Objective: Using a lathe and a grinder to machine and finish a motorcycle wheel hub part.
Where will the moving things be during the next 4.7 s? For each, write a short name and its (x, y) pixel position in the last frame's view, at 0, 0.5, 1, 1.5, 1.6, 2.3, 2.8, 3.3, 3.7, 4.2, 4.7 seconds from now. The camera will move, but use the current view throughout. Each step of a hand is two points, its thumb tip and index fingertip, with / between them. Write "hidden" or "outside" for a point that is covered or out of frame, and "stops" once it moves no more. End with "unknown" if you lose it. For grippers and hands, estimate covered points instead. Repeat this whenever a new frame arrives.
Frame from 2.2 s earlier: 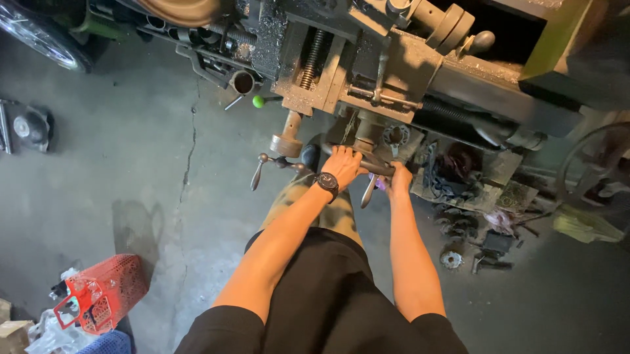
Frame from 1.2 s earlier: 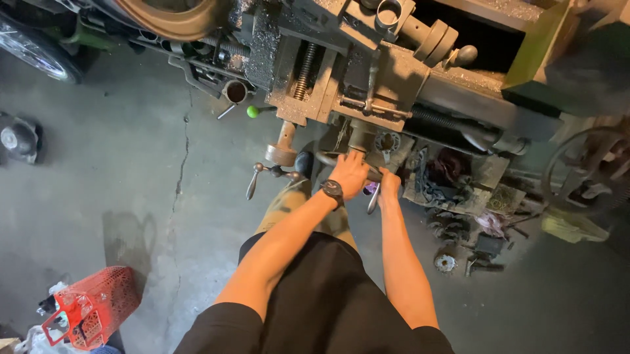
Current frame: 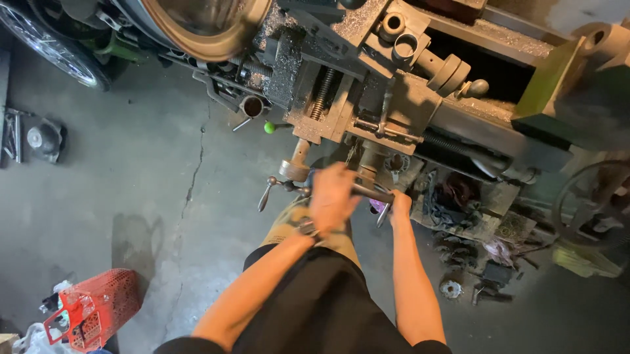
left hand: (356, 200)/(347, 172) (312, 199)/(279, 167) (310, 195)/(279, 177) (312, 196)/(278, 175) (311, 196)/(278, 175) (312, 196)/(279, 176) (311, 195)/(278, 175) (348, 195)/(347, 173) (358, 193)/(350, 179) (378, 204)/(364, 188) (345, 220)/(349, 206)
right hand: (392, 189)/(391, 193) (382, 197)/(387, 190) (377, 197)/(382, 196) (366, 195)/(374, 198) (363, 194)/(373, 199) (346, 188)/(368, 189) (337, 181)/(363, 188) (385, 183)/(386, 184) (390, 186)/(387, 187) (367, 210)/(389, 209) (346, 226)/(345, 222)

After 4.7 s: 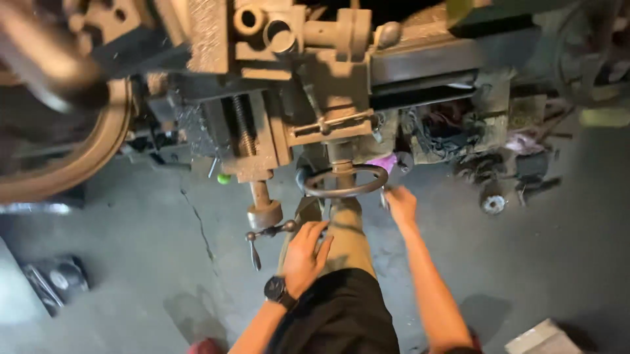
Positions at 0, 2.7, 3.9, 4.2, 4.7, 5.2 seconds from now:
lathe carriage handwheel: (345, 181) hidden (367, 183) stops
short metal bushing sleeve: (282, 40) hidden (209, 176) (83, 182) outside outside
left hand: (331, 237)/(327, 221) (60, 217)/(88, 210) outside outside outside outside

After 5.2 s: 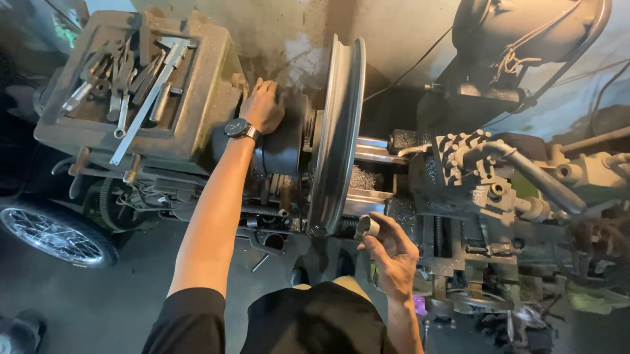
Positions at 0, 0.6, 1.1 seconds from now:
short metal bushing sleeve: (367, 227) (387, 152) (374, 155)
right hand: (367, 239)/(374, 214) (380, 159)/(390, 143) (369, 161)/(375, 148)

